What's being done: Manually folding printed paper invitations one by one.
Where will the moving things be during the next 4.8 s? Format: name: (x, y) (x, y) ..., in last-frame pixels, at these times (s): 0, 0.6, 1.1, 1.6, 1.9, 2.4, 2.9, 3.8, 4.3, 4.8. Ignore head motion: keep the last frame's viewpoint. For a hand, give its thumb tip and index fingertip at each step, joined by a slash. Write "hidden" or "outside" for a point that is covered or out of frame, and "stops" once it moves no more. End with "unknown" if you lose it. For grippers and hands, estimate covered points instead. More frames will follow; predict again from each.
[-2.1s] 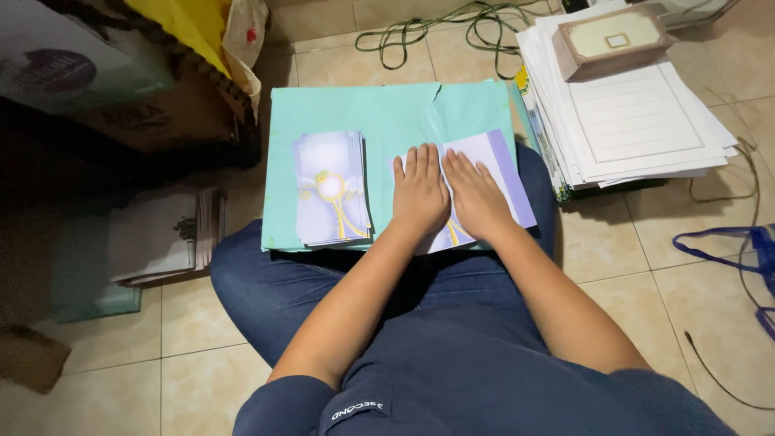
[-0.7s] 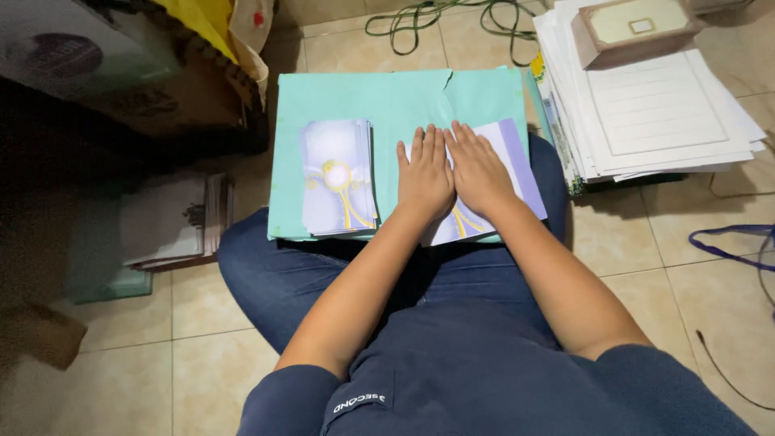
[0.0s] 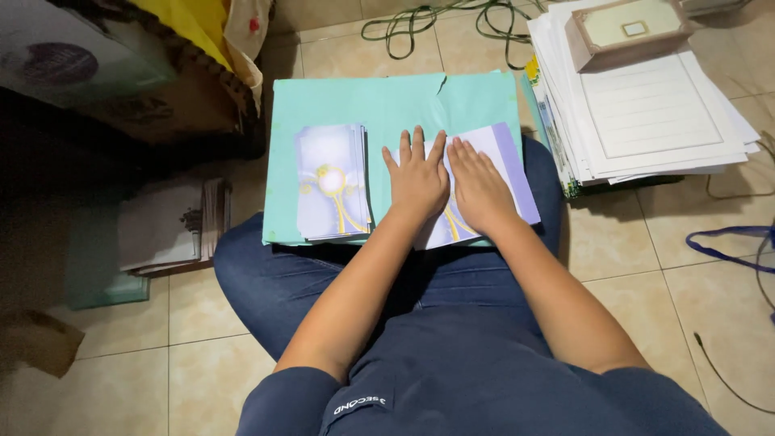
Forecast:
lavender invitation with gold design: (432, 193) (437, 194) (421, 203) (338, 186) stops
lavender invitation with gold design: (494, 166) (494, 166) (494, 166) (464, 191) (469, 187) (471, 181) (473, 177) (461, 187) stops
left hand: (441, 162)/(443, 134) (452, 212)/(450, 178) (416, 246)/(434, 220) (358, 238)/(362, 208) (473, 207)/(469, 180) (471, 173)/(465, 164) (474, 180)/(464, 168) stops
right hand: (461, 177)/(450, 146) (454, 158)/(440, 131) (497, 203)/(514, 173) (493, 206)/(533, 179) (497, 203)/(536, 178) (498, 202)/(488, 180) (487, 212)/(476, 186) (478, 206)/(476, 189) (470, 223)/(476, 191) (493, 197)/(496, 172)

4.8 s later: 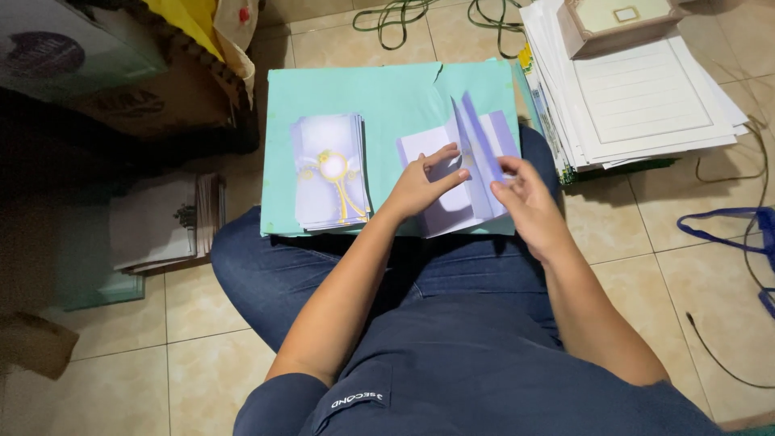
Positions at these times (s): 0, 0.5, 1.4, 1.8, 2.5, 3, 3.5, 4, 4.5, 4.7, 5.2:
lavender invitation with gold design: (453, 176) (431, 183) (432, 190) (435, 188) (427, 190) (429, 188) (434, 187) (436, 199) (343, 174) stops
lavender invitation with gold design: (482, 160) (487, 161) (487, 161) (487, 161) (487, 161) (487, 161) (487, 161) (487, 161) (487, 161) (462, 177) (467, 171)
left hand: (471, 171)/(459, 152) (425, 162)/(392, 128) (437, 173)/(426, 137) (436, 170)/(424, 136) (430, 168)/(418, 136) (432, 164)/(426, 131) (440, 160)/(422, 132) (451, 248)/(471, 215) (349, 216)/(370, 187) (372, 220)/(377, 188) (482, 199)/(471, 162)
right hand: (490, 187)/(493, 161) (453, 197)/(453, 168) (463, 196)/(449, 165) (457, 161)/(437, 129) (457, 181)/(442, 151) (451, 162)/(439, 132) (462, 173)/(443, 147) (462, 145)/(451, 119) (494, 174)/(508, 147) (487, 189)/(530, 153) (495, 189)/(528, 157)

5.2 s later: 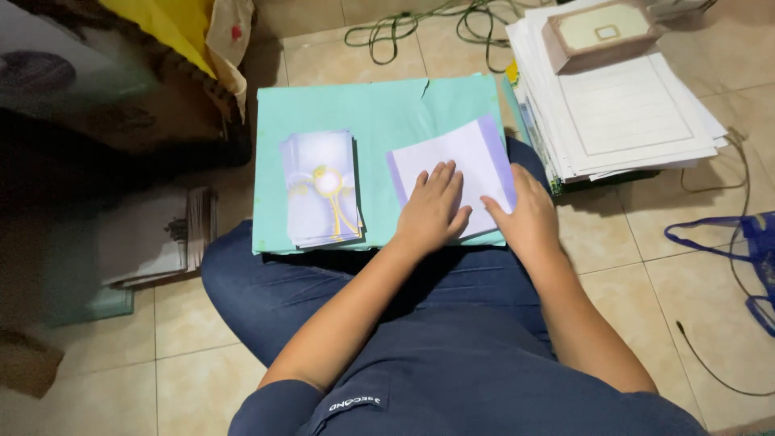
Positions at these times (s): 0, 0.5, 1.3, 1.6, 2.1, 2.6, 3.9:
lavender invitation with gold design: (454, 182) (432, 190) (423, 200) stops
left hand: (469, 209)/(459, 173) (416, 171)/(423, 159) (434, 177)/(428, 146) (436, 176)/(425, 143) (436, 175)/(425, 142) (435, 173)/(433, 140) (427, 173)/(421, 143)
right hand: (482, 198)/(514, 167) (452, 235)/(441, 195) (455, 182)/(437, 153) (469, 213)/(449, 184) (453, 188)/(438, 157) (451, 170)/(440, 141) (447, 169)/(433, 140)

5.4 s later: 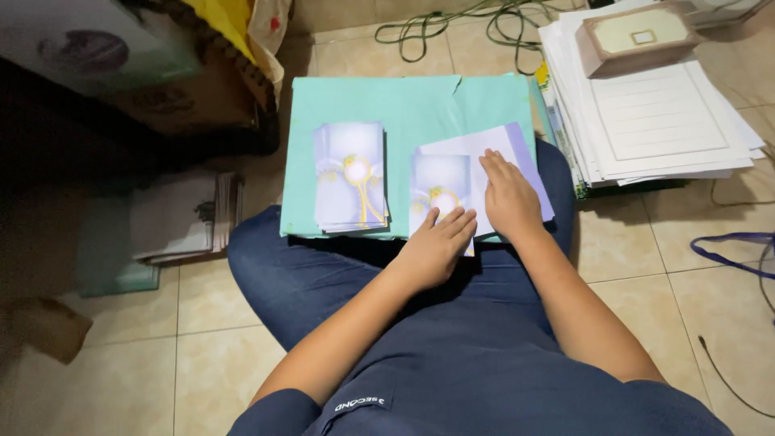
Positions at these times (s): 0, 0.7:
lavender invitation with gold design: (441, 202) (354, 170)
left hand: (452, 255)/(475, 218) (403, 220)/(392, 178)

